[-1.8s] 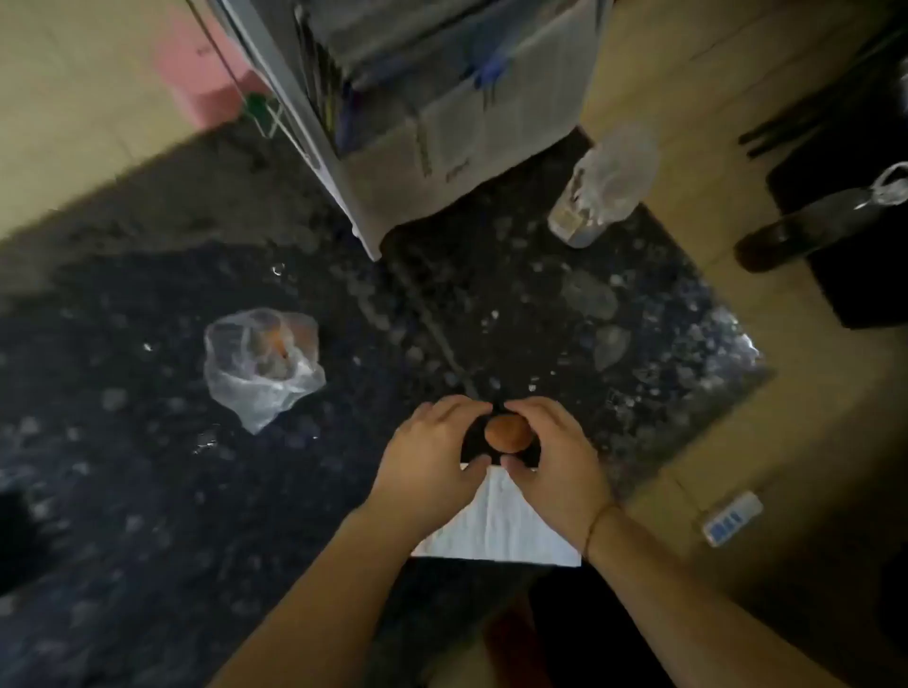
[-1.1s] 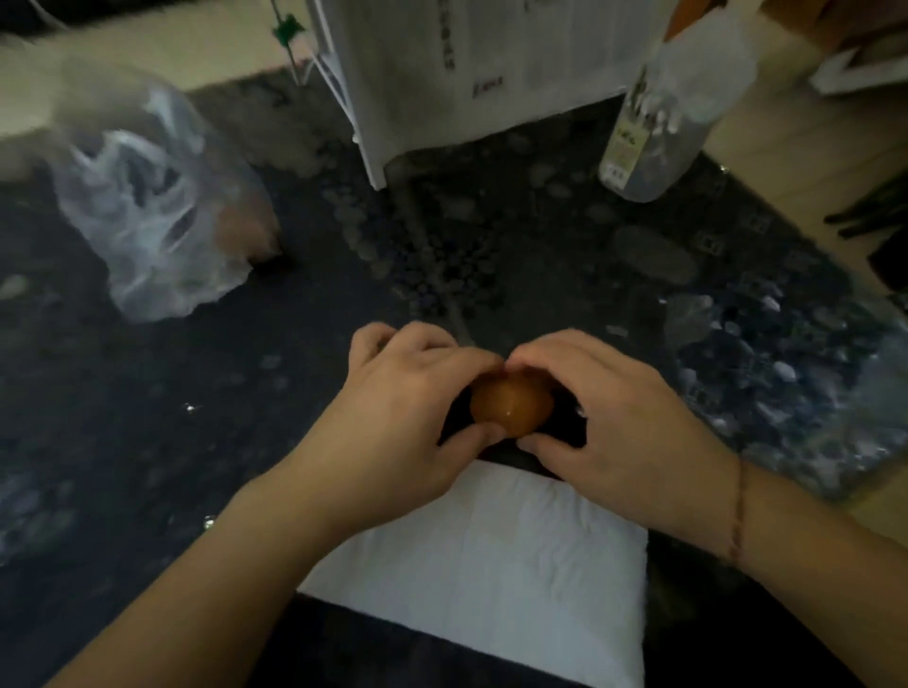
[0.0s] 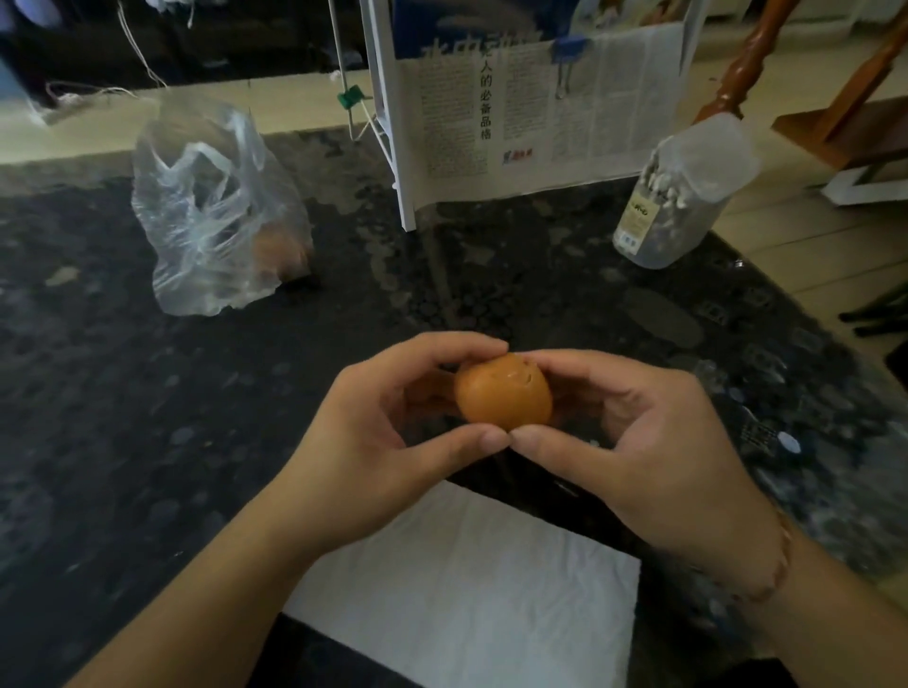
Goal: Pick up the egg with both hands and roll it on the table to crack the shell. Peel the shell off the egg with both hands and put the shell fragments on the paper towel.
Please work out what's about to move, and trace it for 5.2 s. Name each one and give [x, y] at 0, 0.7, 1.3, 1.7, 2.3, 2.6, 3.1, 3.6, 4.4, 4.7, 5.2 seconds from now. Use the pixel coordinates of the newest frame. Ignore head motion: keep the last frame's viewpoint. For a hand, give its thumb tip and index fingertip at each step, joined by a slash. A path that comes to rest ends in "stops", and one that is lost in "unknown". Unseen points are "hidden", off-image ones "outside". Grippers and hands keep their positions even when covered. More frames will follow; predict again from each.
brown boiled egg: [504, 393] [471, 428] [446, 440] [436, 422] [436, 425] [439, 422] [425, 423] [405, 412] [380, 411] [354, 424] [355, 447]
left hand: [497, 430]/[498, 336] [478, 464]/[482, 370] [429, 408]/[457, 382] [429, 448]/[448, 386] [439, 463]/[441, 390] [459, 458]/[440, 385] [435, 470]/[431, 380] [425, 453]/[411, 372] [387, 444]/[388, 361] [347, 451]/[369, 389] [370, 490]/[352, 399]
right hand: [513, 438]/[506, 354] [510, 433]/[506, 381] [483, 451]/[467, 386] [470, 435]/[462, 387] [482, 419]/[475, 391] [486, 402]/[482, 394] [488, 396]/[475, 384] [490, 385]/[471, 384] [432, 536]/[424, 511] [415, 539]/[407, 520] [392, 449]/[386, 478]

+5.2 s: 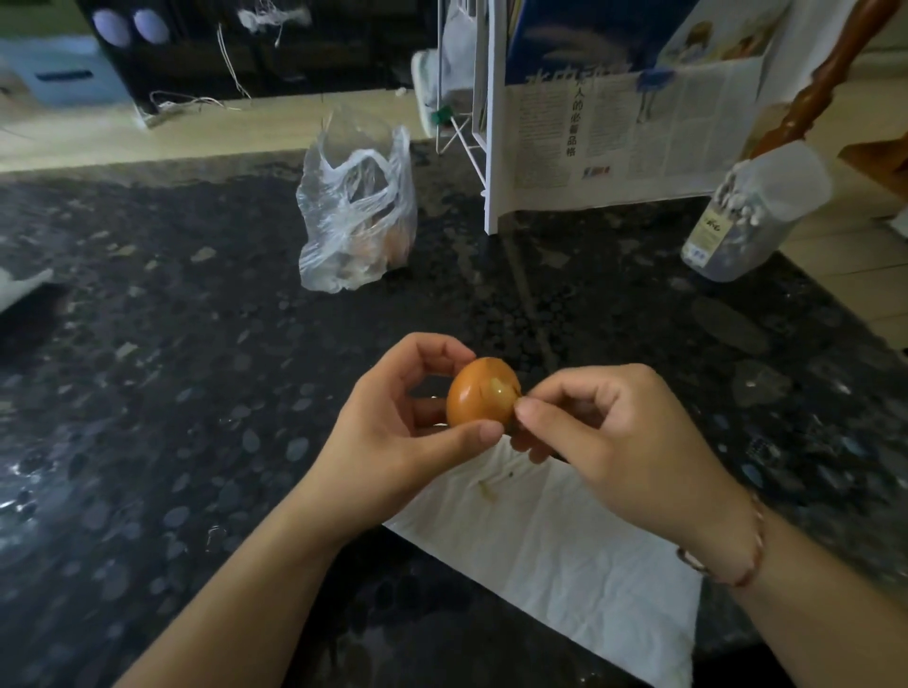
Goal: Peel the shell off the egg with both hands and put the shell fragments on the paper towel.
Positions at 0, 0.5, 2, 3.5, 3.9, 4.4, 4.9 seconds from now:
brown boiled egg: [484, 396] [450, 383] [491, 413] [468, 421] [474, 417] [455, 405] [463, 414]
brown eggshell fragments: hidden [519, 408] [502, 489] stops
left hand: [499, 429]/[478, 360] [440, 387]/[448, 350] [497, 435]/[490, 379] [488, 454]/[491, 382] [495, 447]/[488, 374] [482, 442]/[465, 374] [493, 451]/[486, 385]
right hand: [513, 401]/[506, 424] [530, 399]/[522, 418] [536, 395]/[519, 398] [495, 420]/[500, 409] [519, 396]/[502, 387] [519, 445]/[493, 438] [497, 405]/[498, 417]

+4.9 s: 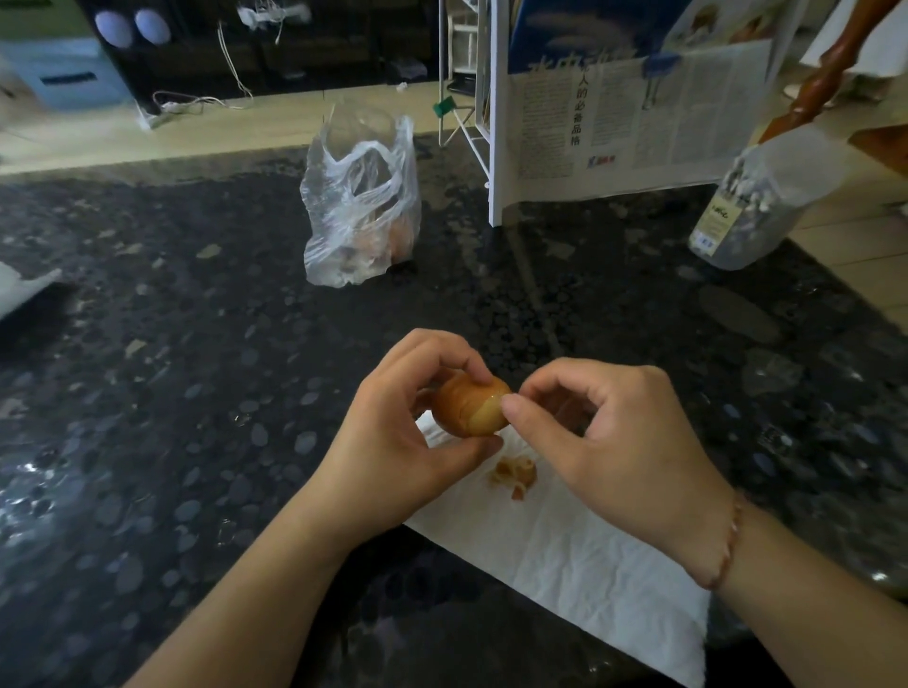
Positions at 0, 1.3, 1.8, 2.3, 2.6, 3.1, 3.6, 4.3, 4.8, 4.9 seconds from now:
brown boiled egg: [471, 404] [483, 389] [480, 379] [483, 408] [480, 408] [486, 413] [463, 374] [471, 382] [476, 383] [478, 385]
left hand: [501, 442]/[494, 375] [504, 438]/[485, 349] [482, 400]/[471, 344] [488, 451]/[490, 365] [493, 455]/[490, 363] [499, 465]/[493, 376] [474, 388]/[460, 326] [477, 388]/[469, 332] [485, 396]/[472, 336] [486, 397]/[473, 336]
right hand: [504, 394]/[505, 407] [523, 376]/[511, 392] [528, 382]/[522, 416] [528, 379]/[520, 407] [538, 370]/[526, 425] [523, 391]/[524, 423] [517, 443]/[482, 436] [523, 447]/[480, 442] [548, 453]/[533, 411] [553, 451]/[539, 415]

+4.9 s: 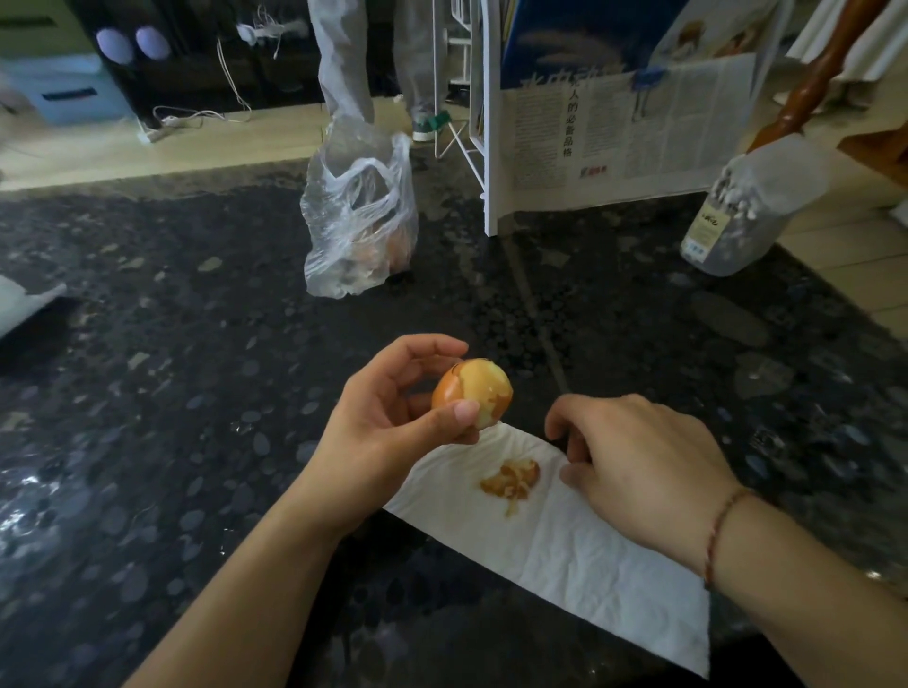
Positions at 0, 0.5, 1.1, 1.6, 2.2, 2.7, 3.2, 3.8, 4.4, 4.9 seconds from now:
brown boiled egg: [474, 393] [465, 374] [471, 398] [475, 400] [469, 379] [458, 381] [469, 396] [471, 389] [465, 384] [466, 393]
white paper towel: [556, 536] [526, 458] stops
left hand: [482, 404]/[469, 345] [489, 412]/[455, 344] [507, 437]/[466, 363] [512, 431]/[485, 367] [473, 390]/[456, 347] [432, 361]/[456, 350] [470, 384]/[477, 364] [459, 376]/[470, 357] [497, 424]/[471, 352] [499, 425]/[466, 356]
right hand: [550, 457]/[536, 421] [501, 362]/[505, 372] [510, 402]/[487, 389] [507, 399]/[483, 380] [524, 385]/[492, 386] [502, 412]/[496, 420] [492, 386]/[486, 375] [486, 376]/[490, 410] [503, 381]/[485, 404] [507, 388]/[490, 410]

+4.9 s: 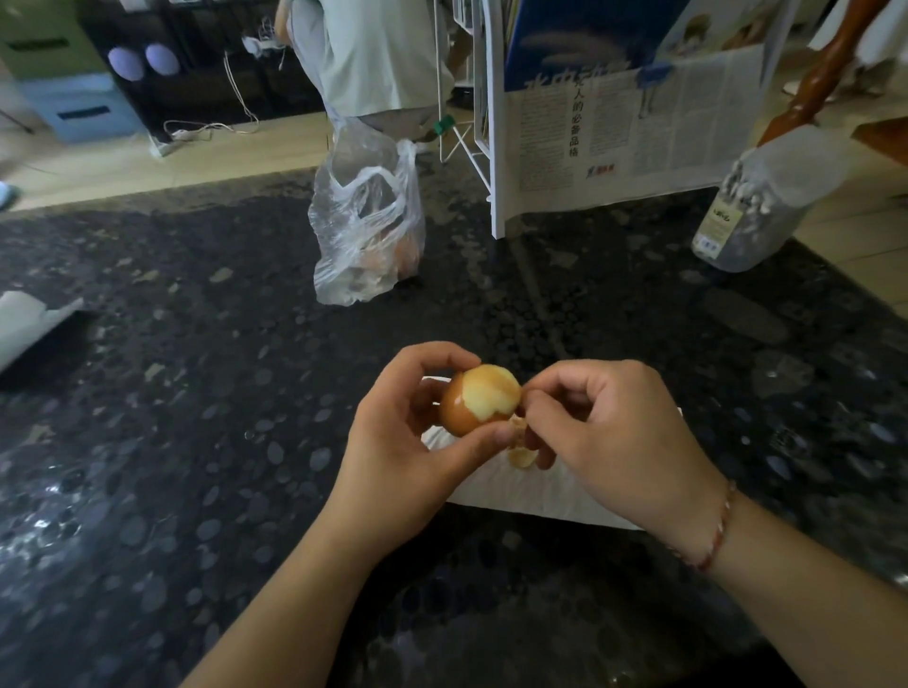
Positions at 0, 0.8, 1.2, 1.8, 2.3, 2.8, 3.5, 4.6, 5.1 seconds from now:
brown boiled egg: [480, 399] [464, 382] [475, 397] [477, 395] [466, 377] [442, 363] [435, 375] [474, 382] [482, 387]
left hand: [514, 430]/[478, 361] [443, 375]/[471, 351] [477, 383]/[490, 367] [503, 405]/[494, 366] [463, 375]/[483, 368] [415, 344]/[468, 373] [411, 352]/[475, 388] [452, 375]/[489, 341] [480, 375]/[498, 358]
right hand: [521, 393]/[504, 415] [505, 402]/[500, 374] [497, 396]/[499, 384] [498, 404]/[510, 399] [510, 391]/[514, 398] [532, 364]/[538, 362] [511, 389]/[504, 351] [502, 383]/[500, 367] [527, 373]/[532, 383]

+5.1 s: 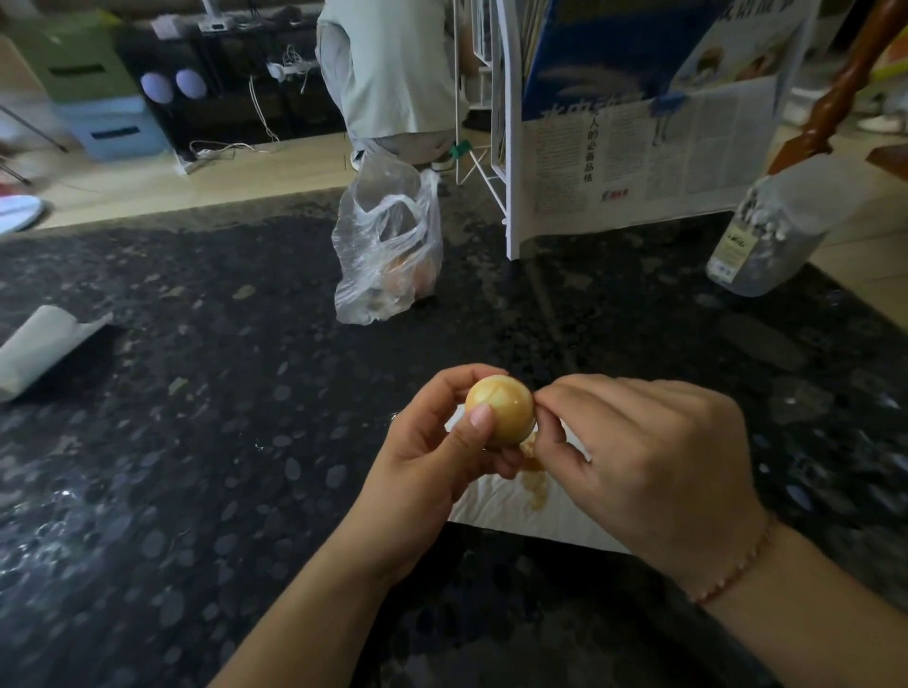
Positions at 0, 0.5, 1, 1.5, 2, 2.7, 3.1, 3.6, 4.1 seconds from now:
brown boiled egg: [499, 410] [489, 402] [497, 403] [494, 406] [487, 418] [496, 417] [498, 419] [484, 409] [473, 399]
left hand: [499, 399]/[515, 381] [458, 384]/[500, 379] [494, 405]/[510, 381] [492, 400]/[510, 380] [464, 384]/[514, 388] [519, 436]/[501, 401] [491, 408]/[505, 411] [469, 381]/[509, 419] [457, 379]/[503, 397]
right hand: [544, 397]/[549, 407] [548, 409]/[555, 433] [521, 405]/[522, 406] [536, 392]/[517, 398] [509, 422]/[494, 374] [510, 427]/[516, 416] [514, 416]/[517, 421] [525, 397]/[531, 411] [520, 402]/[518, 424]

